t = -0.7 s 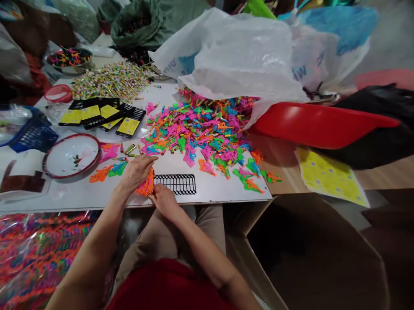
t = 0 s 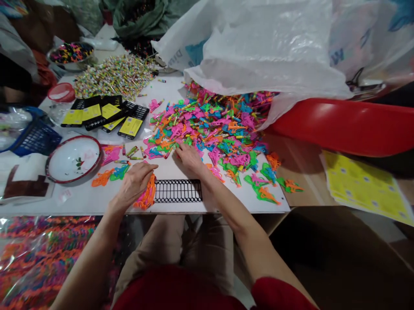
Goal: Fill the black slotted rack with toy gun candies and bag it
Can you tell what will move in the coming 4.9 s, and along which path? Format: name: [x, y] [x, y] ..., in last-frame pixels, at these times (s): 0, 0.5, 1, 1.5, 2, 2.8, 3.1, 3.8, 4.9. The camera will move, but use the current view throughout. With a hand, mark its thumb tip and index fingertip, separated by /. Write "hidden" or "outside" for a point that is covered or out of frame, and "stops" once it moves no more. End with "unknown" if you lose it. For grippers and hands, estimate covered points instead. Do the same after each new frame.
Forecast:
handful of small candy tubes: hidden hidden hidden hidden hidden [162, 144] [185, 197] [186, 210] [155, 188]
pink and green toy gun bunch: hidden [169, 162] [179, 150] [175, 161] [173, 164] [219, 164] [231, 220] [213, 216] hidden
pink and blue toy gun bunch: hidden hidden hidden hidden hidden hidden [156, 162] [156, 162] [147, 152]
left hand: [151, 171]/[158, 167] [151, 172]/[157, 169] [151, 145]/[154, 144] [177, 150]/[178, 151] [188, 151]/[191, 153] [175, 141]/[175, 149] [200, 199]/[196, 189] [195, 206]/[197, 200] [161, 182]/[164, 179]
right hand: [178, 155]/[175, 154] [183, 155]/[177, 151] [184, 161]/[179, 157] [182, 163]/[177, 163] [182, 170]/[175, 166] [203, 161]/[202, 162] [210, 199]/[208, 195] [206, 202]/[205, 203] [164, 158]/[159, 155]

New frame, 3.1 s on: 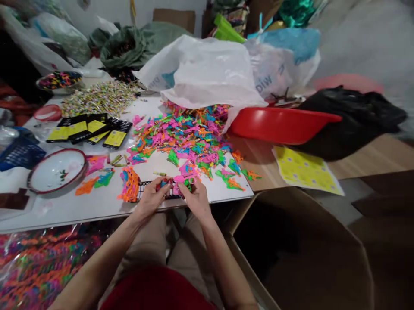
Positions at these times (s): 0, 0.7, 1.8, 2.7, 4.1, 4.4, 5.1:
handful of small candy tubes: [162, 184] [165, 198] [137, 184] [157, 176] [155, 188] [158, 190] [129, 177]
pink and green toy gun bunch: [185, 183] [181, 191] hidden hidden hidden hidden hidden
pink and blue toy gun bunch: [136, 158] [136, 158] [129, 153] [167, 165] [160, 178] [158, 177] hidden
left hand: [172, 182]/[171, 179] [172, 193]/[175, 190] [142, 177]/[146, 177] [165, 171]/[165, 171] [161, 183]/[165, 181] [164, 187]/[166, 179] [109, 166]/[111, 167]
right hand: [179, 180]/[179, 180] [180, 188]/[180, 191] [147, 160]/[142, 158] [174, 170]/[174, 170] [168, 181]/[171, 183] [168, 175]/[172, 179] [127, 160]/[126, 160]

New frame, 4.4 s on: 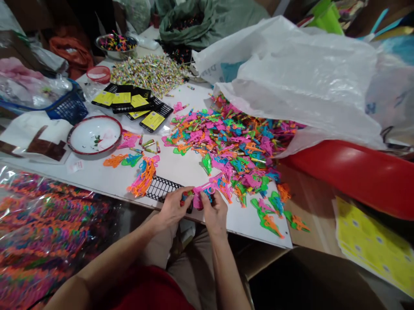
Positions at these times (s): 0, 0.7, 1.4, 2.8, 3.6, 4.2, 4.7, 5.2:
handful of small candy tubes: [186, 199] [159, 171] [136, 148] [137, 152] [194, 189] [190, 196] [181, 186] [187, 167]
bunch of pink toy guns: [129, 139] [129, 139] [129, 139] [185, 133] [225, 199] [219, 205] [255, 180] hidden
green toy gun: [206, 163] [206, 163] [206, 163] [206, 163] [206, 163] [206, 163] [206, 163] [202, 173]
left hand: [194, 199]/[199, 190] [139, 149]/[141, 150] [145, 141]/[146, 146] [148, 154]/[146, 145] [211, 197]/[204, 187] [204, 204]/[203, 194] [196, 191]/[189, 182] [196, 173]/[192, 166]
right hand: [205, 189]/[205, 193] [158, 148]/[156, 148] [145, 152]/[143, 150] [183, 134]/[186, 136] [223, 199]/[222, 204] [218, 201]/[218, 207] [241, 171]/[249, 166] [208, 176]/[202, 171]

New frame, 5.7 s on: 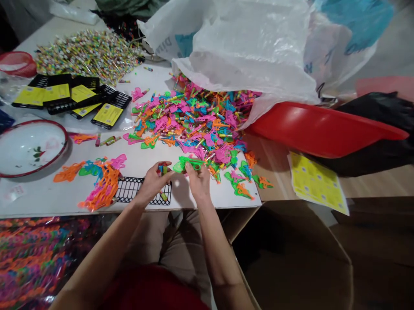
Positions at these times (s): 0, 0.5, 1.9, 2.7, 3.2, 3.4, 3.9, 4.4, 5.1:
handful of small candy tubes: [162, 171] [159, 183] [148, 175] [154, 179] [160, 186] [157, 190] [161, 195] [160, 184] [185, 193]
green toy gun: [186, 164] [179, 184] [215, 146] stops
pink and blue toy gun bunch: [190, 168] [190, 168] [190, 168] [180, 171] [187, 183] [184, 185] [182, 184] hidden hidden
orange and pink toy gun bunch: hidden [203, 174] [203, 174] [203, 174] [203, 174] [203, 174] [203, 174] [198, 172] [192, 194]
left hand: [175, 172]/[171, 167] [173, 184]/[170, 177] [161, 173]/[159, 173] [163, 180]/[161, 177] [169, 185]/[169, 179] [169, 187]/[170, 181] [171, 192]/[170, 186] [169, 182]/[168, 179] [185, 194]/[186, 192]
right hand: [185, 165]/[184, 168] [178, 181]/[179, 184] [211, 146]/[216, 144] [180, 176]/[181, 168] [178, 183]/[181, 176] [179, 185]/[182, 179] [176, 180]/[179, 176] [201, 183]/[198, 175] [189, 215]/[189, 201]

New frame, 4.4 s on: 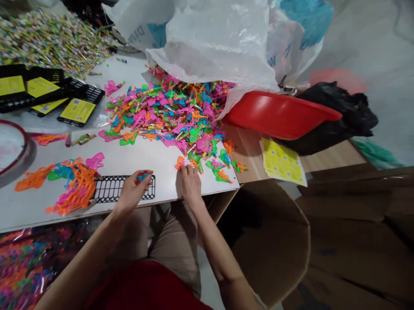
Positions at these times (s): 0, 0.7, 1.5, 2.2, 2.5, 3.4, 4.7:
handful of small candy tubes: [143, 177] [170, 185] [163, 186] [153, 188] [130, 163] [163, 183] hidden
orange and pink toy gun bunch: [181, 163] [177, 184] [193, 184] [171, 182] [194, 140] hidden hidden
green and orange toy gun bunch: hidden [200, 164] [200, 164] [200, 164] [196, 168] [182, 181] hidden
left hand: [151, 174]/[151, 172] [170, 185]/[171, 183] [175, 189]/[173, 183] [161, 186]/[161, 180] [144, 161]/[138, 153] [176, 179]/[173, 179] unknown
right hand: [184, 172]/[181, 166] [175, 204]/[174, 191] [186, 185]/[183, 184] [168, 180]/[169, 185] [186, 140]/[190, 135] [182, 181]/[179, 174] [224, 161]/[229, 156]

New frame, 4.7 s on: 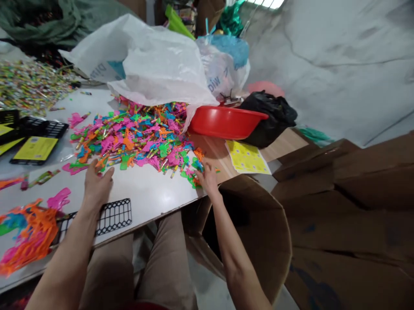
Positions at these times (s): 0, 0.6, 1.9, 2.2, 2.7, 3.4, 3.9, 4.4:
handful of small candy tubes: hidden [142, 204] [160, 216] [151, 198] [123, 205] hidden hidden hidden
green, pink and orange toy gun bunch: [193, 177] [144, 186] [142, 188] [142, 188] [142, 188] [142, 188] [142, 188] hidden
blue toy gun: [198, 164] [198, 164] [191, 173] [178, 185] [152, 193] [139, 206] hidden hidden
right hand: [194, 168]/[199, 163] [151, 189]/[155, 180] [192, 175]/[190, 174] [179, 185]/[179, 190] [149, 196]/[148, 198] [141, 206]/[141, 205] [136, 165]/[141, 157] [44, 176]/[47, 176]

